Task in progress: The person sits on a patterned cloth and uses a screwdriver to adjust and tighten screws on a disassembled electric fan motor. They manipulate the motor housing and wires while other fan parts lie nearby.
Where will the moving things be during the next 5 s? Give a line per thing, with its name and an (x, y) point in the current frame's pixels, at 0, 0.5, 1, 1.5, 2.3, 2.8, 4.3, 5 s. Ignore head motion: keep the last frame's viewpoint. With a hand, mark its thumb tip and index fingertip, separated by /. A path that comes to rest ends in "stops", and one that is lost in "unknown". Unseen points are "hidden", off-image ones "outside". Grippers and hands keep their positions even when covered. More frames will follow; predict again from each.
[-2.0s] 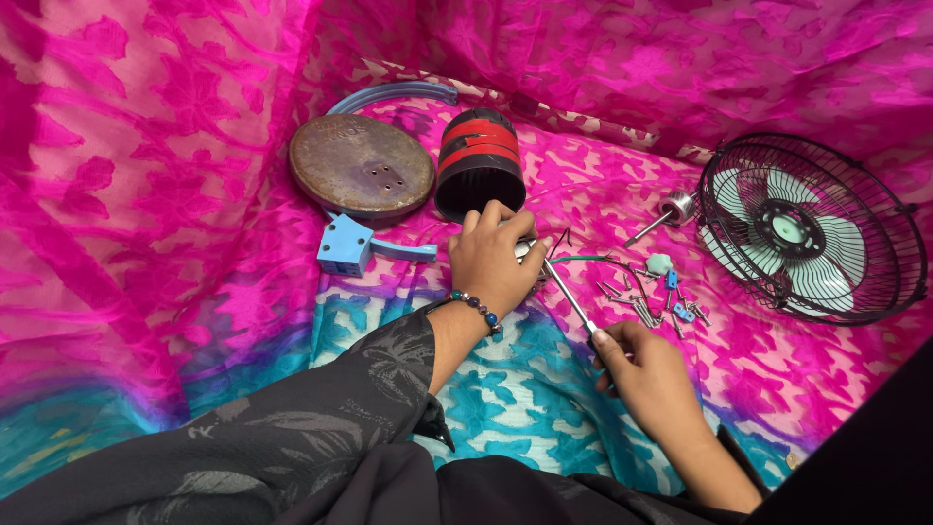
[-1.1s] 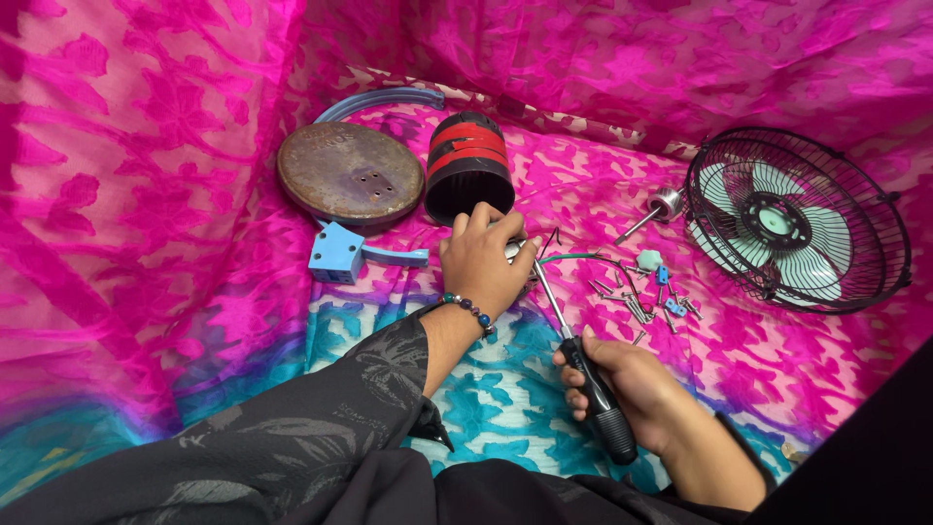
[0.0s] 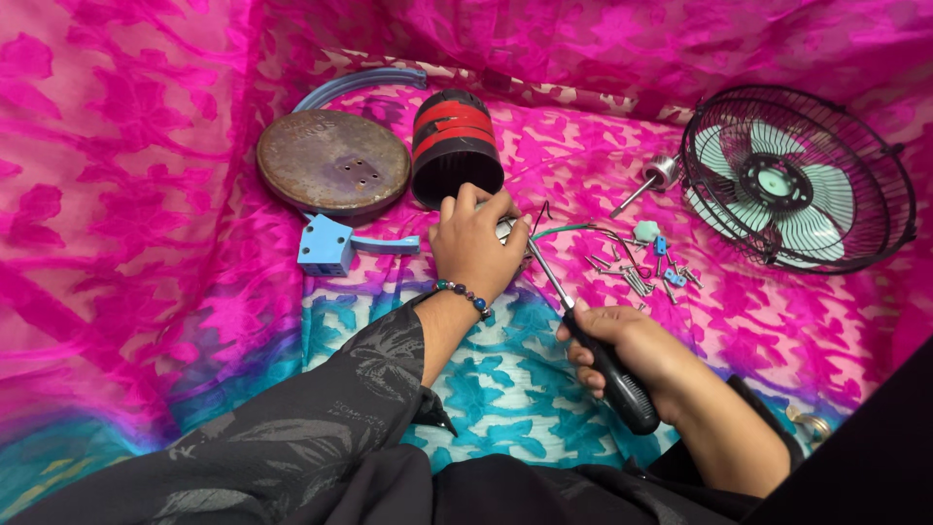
black-handled screwdriver: (580, 324) (583, 325) (599, 309) (589, 322) (594, 319) (600, 309) (613, 324) (678, 300)
left hand: (526, 221)/(513, 215) (527, 217)/(513, 214) (520, 209)/(519, 208) (522, 213)/(516, 215) (513, 209)/(516, 203) (505, 207)/(513, 203) (507, 211)/(515, 207) (515, 208)/(515, 201)
right hand: (577, 306)/(561, 340) (586, 305)/(558, 340) (583, 318)/(609, 315) (582, 308)/(565, 334) (597, 300)/(560, 330) (579, 324)/(610, 315) (616, 307)/(590, 330) (660, 315)/(668, 284)

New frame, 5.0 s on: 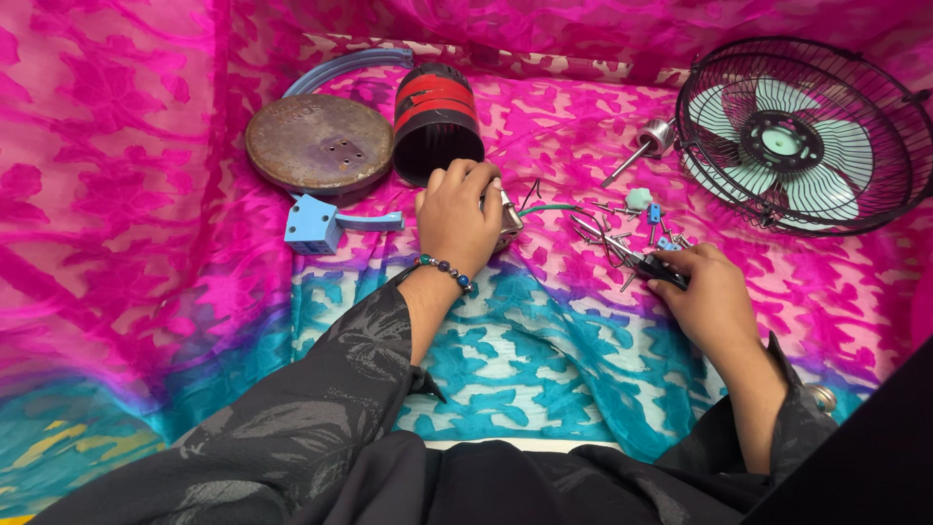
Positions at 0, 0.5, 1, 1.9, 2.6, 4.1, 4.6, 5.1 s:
black-handled screwdriver: (653, 267) (638, 298) stops
silver fan motor with wires: (494, 214) (480, 223) (478, 218) (485, 221) (461, 220) stops
long silver screw: hidden hidden (650, 194) (602, 219) (534, 257) (532, 250) (531, 246) (519, 246)
left hand: (496, 184)/(497, 176) (439, 189)/(439, 178) (496, 266)/(431, 185) (514, 258)/(478, 151) (523, 255)/(528, 243) (515, 239)/(510, 238) (523, 232)/(512, 237) (508, 220)/(502, 240)
right hand: (651, 287)/(659, 255) (641, 220)/(639, 208) (652, 197)/(661, 193) (606, 227)/(610, 222) (537, 253)/(527, 257) (552, 242)/(533, 257) (545, 217)/(530, 263) (528, 239)/(519, 261)

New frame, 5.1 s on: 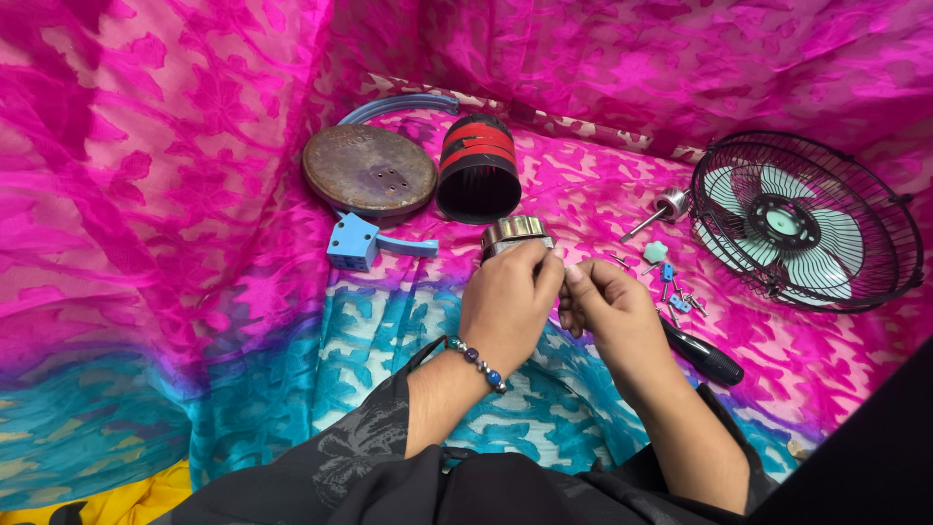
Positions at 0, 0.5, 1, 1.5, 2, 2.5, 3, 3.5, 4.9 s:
long silver screw: (561, 276) (550, 275) (564, 268) (579, 260) (582, 258) (586, 256) hidden hidden (580, 276)
left hand: (557, 250)/(547, 268) (549, 239)/(545, 256) (562, 248)/(562, 249) (562, 245)/(569, 242) (566, 243)/(568, 247) (574, 252)/(591, 248) (575, 251)/(583, 255) (582, 241)/(571, 267) (576, 261)/(571, 270)
right hand: (571, 271)/(558, 290) (555, 287)/(558, 292) (564, 271)/(553, 292) (592, 260)/(580, 281) (564, 277)/(563, 283) (600, 259)/(589, 280) (576, 272)/(569, 286) (553, 292)/(554, 295) (575, 288)/(587, 300)

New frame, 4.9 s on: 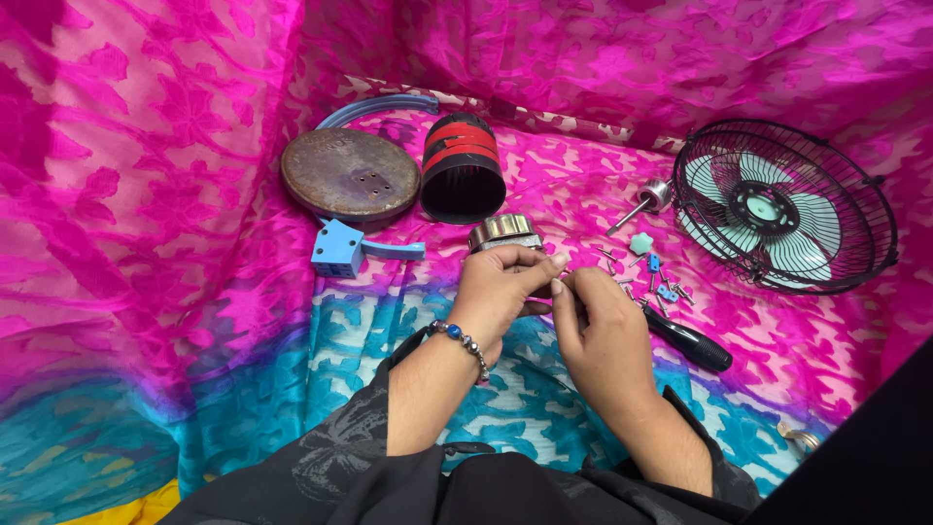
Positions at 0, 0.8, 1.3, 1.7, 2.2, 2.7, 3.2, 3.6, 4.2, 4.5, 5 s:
silver fan motor with wires: (504, 244) (504, 244) (504, 244) (504, 244) (504, 244) (504, 244) (504, 244) (528, 264) (532, 264) stops
long silver screw: (563, 274) (573, 264) (547, 270) (548, 272) (550, 275) (563, 267) (579, 257) (556, 272) (558, 275) (556, 278) hidden
left hand: (558, 259)/(554, 268) (563, 257)/(595, 246) (549, 245)/(555, 256) (539, 242)/(530, 270) (550, 246)/(553, 266) (555, 248)/(548, 264) (519, 211)/(513, 246) (548, 206)/(534, 226) stops
right hand: (558, 287)/(570, 297) (584, 269)/(585, 276) (549, 280)/(561, 283) (553, 280)/(567, 276) (562, 279)/(571, 273) (569, 271)/(585, 270) (593, 269)/(602, 268) (560, 282)/(572, 286) (564, 287)/(569, 286) (561, 283)/(569, 282) (559, 270)/(580, 270)

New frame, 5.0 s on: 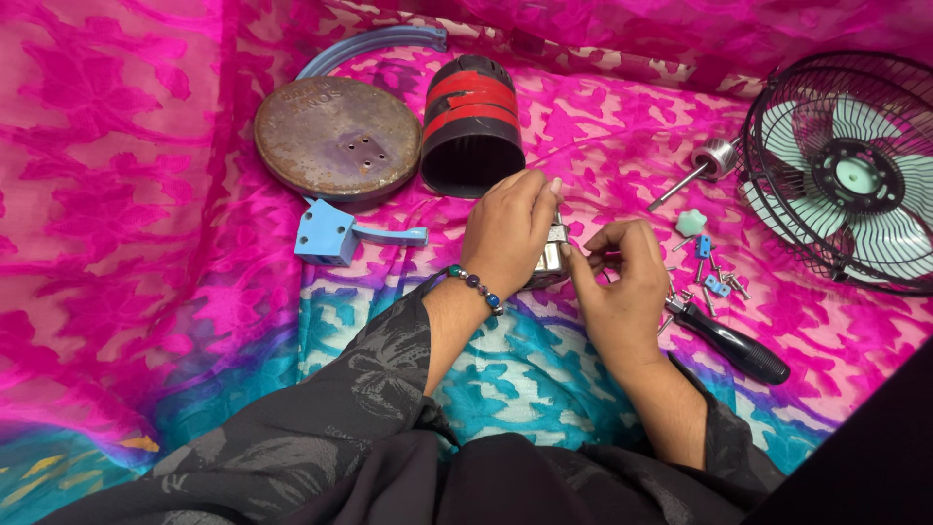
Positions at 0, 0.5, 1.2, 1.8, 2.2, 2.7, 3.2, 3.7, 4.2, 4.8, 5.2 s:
silver fan motor with wires: (539, 249) (530, 246) (520, 227) (536, 229) (539, 235) (541, 242) (540, 246) (541, 249) (541, 249) (543, 246) (544, 240)
left hand: (556, 184)/(542, 200) (559, 205)/(554, 199) (578, 223)/(579, 210) (558, 249)/(541, 190) (562, 252)/(546, 209) (565, 254)/(542, 180) (566, 260)/(544, 185) (566, 261)/(543, 189) (564, 259)/(540, 188) stops
right hand: (567, 248)/(591, 248) (587, 212)/(583, 210) (595, 217)/(583, 215) (607, 202)/(596, 198) (583, 216)/(576, 202) (565, 224)/(562, 210) (563, 221)/(558, 214) (562, 222)/(558, 216) (555, 211)/(553, 210) (568, 193)/(549, 191) (565, 187)/(547, 189)

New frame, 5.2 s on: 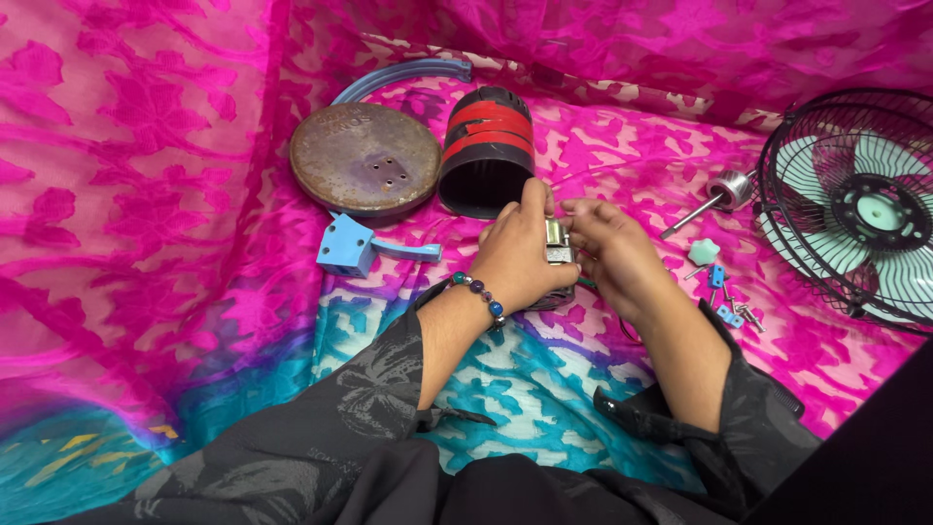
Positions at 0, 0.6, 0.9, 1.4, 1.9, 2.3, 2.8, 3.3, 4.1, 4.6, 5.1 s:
black-handled screwdriver: (692, 355) (692, 355) (692, 355) (692, 355) (692, 355) (692, 355) (692, 355) (692, 355) (661, 336) (628, 364) (598, 369)
left hand: (572, 269)/(547, 206) (570, 273)/(546, 198) (569, 264)/(543, 192) (567, 264)/(545, 195) (567, 270)/(542, 198) (568, 275)/(540, 203) (567, 272)/(547, 200) (568, 263)/(565, 234) (579, 225)/(573, 224) stops
right hand: (577, 204)/(560, 206) (568, 213)/(569, 205) (566, 218)/(571, 208) (570, 218)/(572, 210) (603, 188)/(593, 194) (606, 185)/(598, 185) (597, 192)/(603, 186) (636, 298)/(644, 271) (662, 340)/(680, 314) (622, 357)/(639, 341) (599, 361)/(596, 366)

